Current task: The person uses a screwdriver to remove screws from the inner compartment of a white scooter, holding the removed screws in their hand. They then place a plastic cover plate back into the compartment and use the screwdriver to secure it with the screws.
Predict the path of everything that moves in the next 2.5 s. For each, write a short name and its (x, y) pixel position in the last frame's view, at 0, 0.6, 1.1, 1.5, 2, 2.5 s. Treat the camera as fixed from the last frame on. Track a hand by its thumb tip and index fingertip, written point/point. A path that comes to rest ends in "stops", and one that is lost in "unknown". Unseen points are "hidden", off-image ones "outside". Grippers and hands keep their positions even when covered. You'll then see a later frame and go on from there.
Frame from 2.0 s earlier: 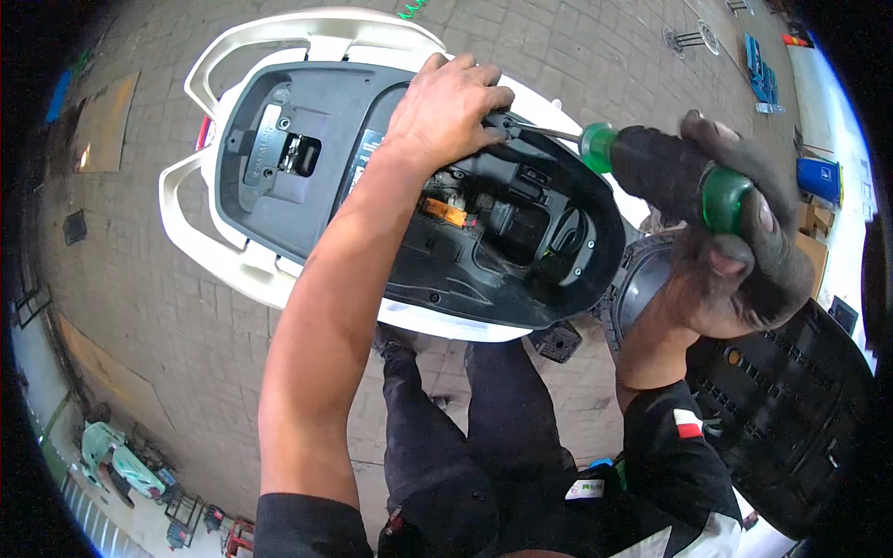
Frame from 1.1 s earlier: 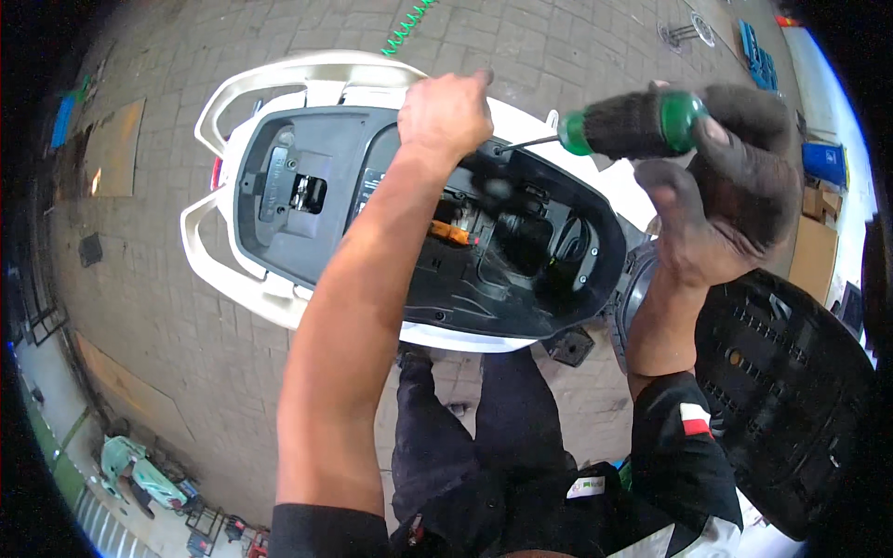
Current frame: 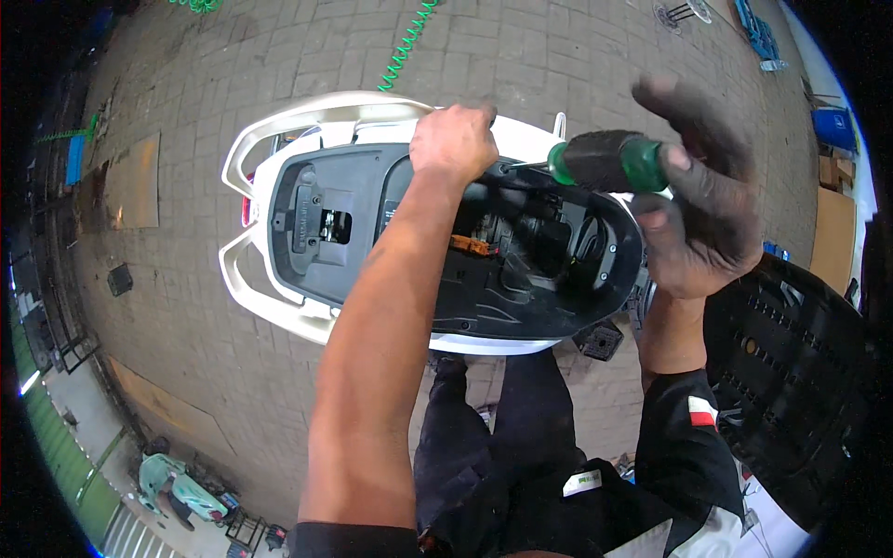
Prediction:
green and black screwdriver: (593, 160) (552, 62) (515, 81) (485, 131) (538, 248) (663, 158)
left hand: (482, 138)/(484, 125) (483, 131)/(484, 123) (479, 132)/(481, 124) (478, 123)/(480, 108) (488, 129)/(484, 116) (485, 132)/(479, 117)
right hand: (633, 195)/(655, 148) outside outside (446, 125)/(421, 92) (521, 265)/(527, 256) (748, 189)/(762, 168)

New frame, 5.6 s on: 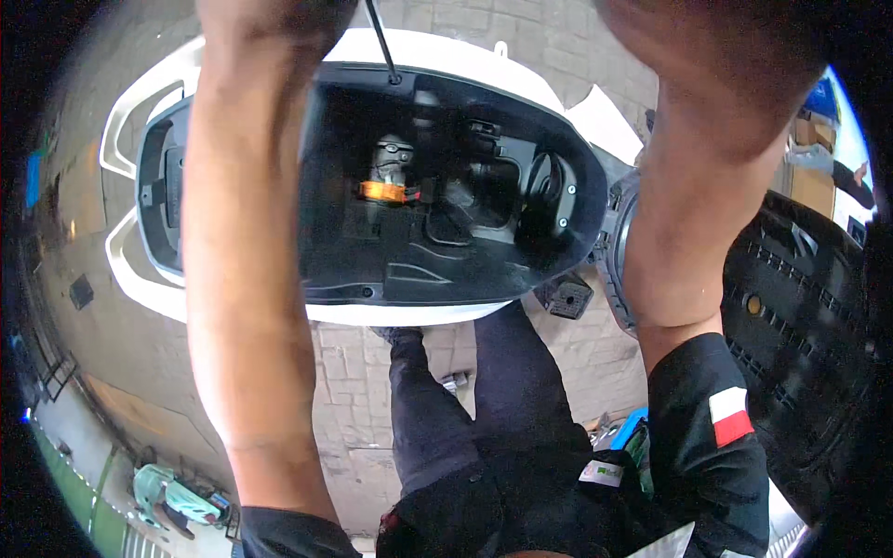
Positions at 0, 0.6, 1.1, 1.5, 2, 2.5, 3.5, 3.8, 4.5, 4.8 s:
green and black screwdriver: (380, 33) (423, 38) (412, 31) (407, 44) (413, 60) (415, 51) (509, 26) (505, 71) (501, 56) (512, 55)

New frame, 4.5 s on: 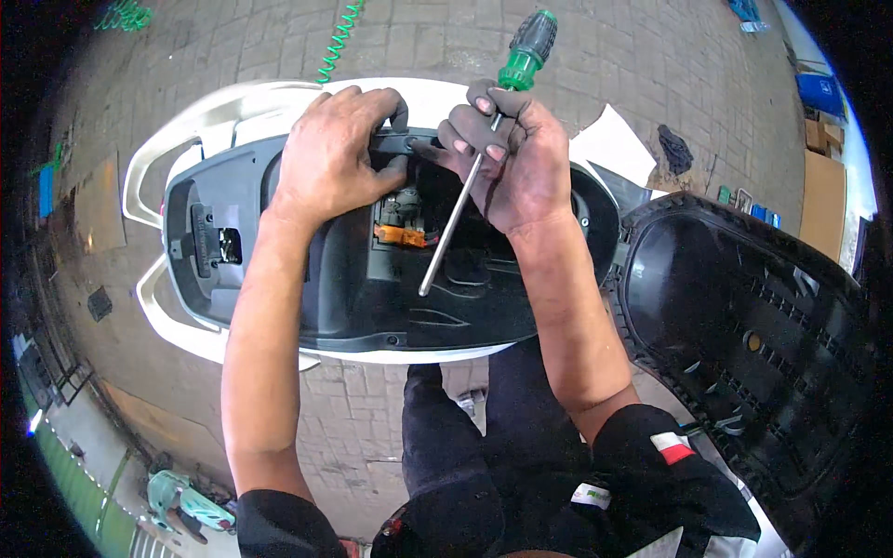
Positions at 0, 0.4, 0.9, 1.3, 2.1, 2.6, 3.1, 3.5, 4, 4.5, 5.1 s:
green and black screwdriver: (498, 119) (508, 120) (571, 5) (466, 28) (469, 15) (534, 19) (429, 85) (405, 107) (388, 136) stops
left hand: (389, 158)/(389, 115) (395, 145)/(384, 117) (469, 186)/(428, 142) (487, 192)/(422, 145) (497, 200)/(431, 143) (497, 201)/(431, 142) (503, 202)/(434, 138) (508, 203)/(432, 137) (503, 214)/(429, 134) stops
right hand: (499, 87)/(490, 107) (522, 84)/(497, 101) (685, 14)/(528, 17) (593, 1)/(435, 43) outside/(446, 45) (409, 67)/(440, 26) (418, 69)/(433, 41) (405, 66)/(417, 38) (388, 57)/(402, 27) (364, 48)/(391, 33) (378, 47)/(396, 38)

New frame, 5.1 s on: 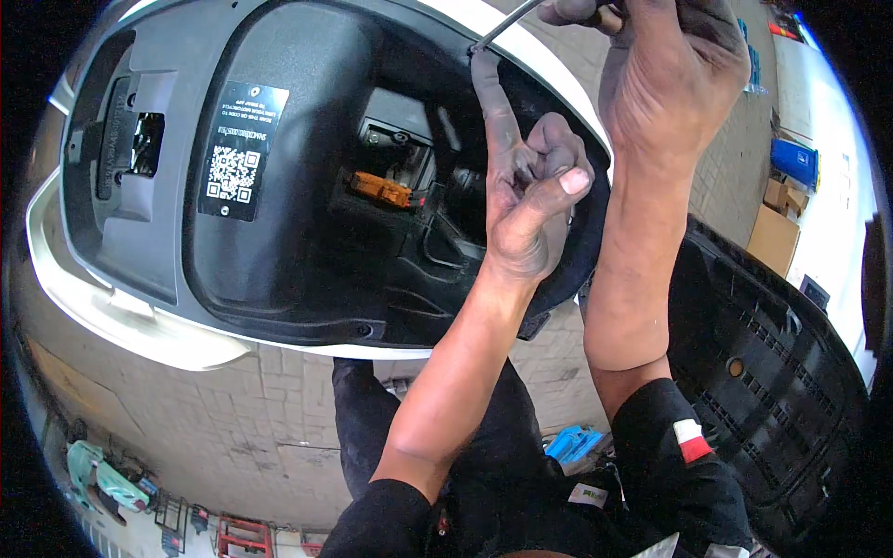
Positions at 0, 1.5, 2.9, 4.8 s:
green and black screwdriver: (513, 17) (763, 167) (774, 62) (751, 14)
left hand: (585, 184)/(479, 66) (580, 192)/(477, 90) (747, 90)/outside (679, 40)/(678, 20)
right hand: outside (707, 143)/(640, 98) (574, 39)/(614, 7) unknown

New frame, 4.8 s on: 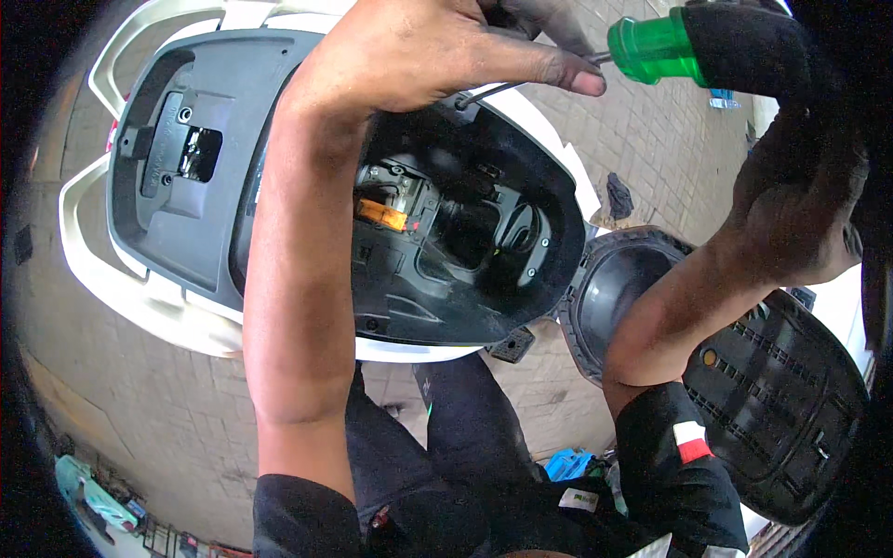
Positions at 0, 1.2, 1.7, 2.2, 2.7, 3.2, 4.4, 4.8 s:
green and black screwdriver: (663, 46) (627, 45) (596, 19) (612, 40) (735, 65) (722, 52) (732, 47) (647, 59)

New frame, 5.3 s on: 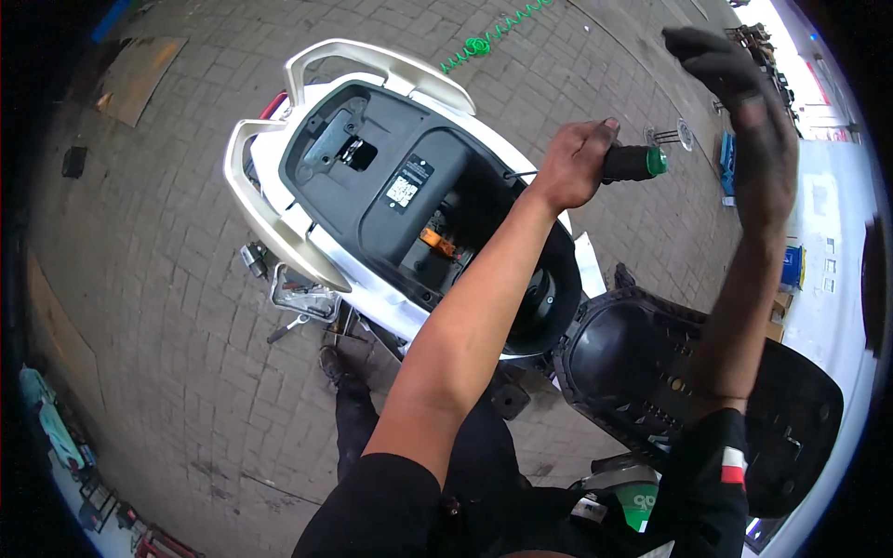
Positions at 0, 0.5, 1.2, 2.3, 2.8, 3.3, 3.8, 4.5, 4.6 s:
green and black screwdriver: (611, 163) (596, 162) (601, 141) (603, 175) (584, 182) (624, 164) (602, 153) (593, 148) (586, 152)
left hand: (609, 123)/(615, 151) (580, 118)/(577, 143) (591, 100)/(588, 144) (499, 145)/(497, 144) (493, 163)/(496, 160) (485, 163)/(486, 157) (473, 161)/(478, 152) (482, 163)/(483, 157) (482, 162)/(483, 156)
right hand: (719, 106)/(701, 65) (618, 152)/(637, 142) (626, 135)/(645, 119) (626, 190)/(625, 171) (609, 211)/(590, 190) (619, 177)/(629, 166) (604, 199)/(626, 171) (598, 204)/(627, 170) (589, 214)/(621, 177)

